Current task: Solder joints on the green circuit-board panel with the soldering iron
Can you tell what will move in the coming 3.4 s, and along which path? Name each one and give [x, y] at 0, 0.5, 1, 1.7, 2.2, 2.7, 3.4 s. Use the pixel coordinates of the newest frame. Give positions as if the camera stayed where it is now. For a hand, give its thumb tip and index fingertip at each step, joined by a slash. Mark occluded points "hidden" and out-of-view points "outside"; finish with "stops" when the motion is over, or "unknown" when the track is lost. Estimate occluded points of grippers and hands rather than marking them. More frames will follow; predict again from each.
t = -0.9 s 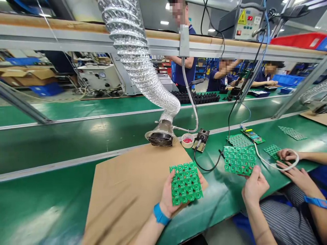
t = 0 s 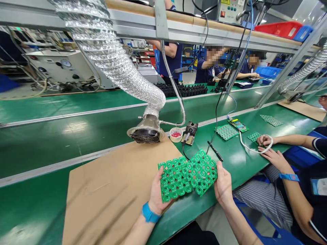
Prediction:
right hand: [218, 163]/[214, 173] [221, 161]/[212, 170] [218, 161]/[210, 162] [216, 160]/[207, 162] [216, 160]/[207, 163] [216, 160]/[206, 162] [213, 160]/[205, 166]

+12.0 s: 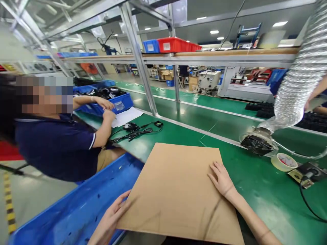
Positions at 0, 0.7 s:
brown cardboard sheet: [181, 189] [172, 197]

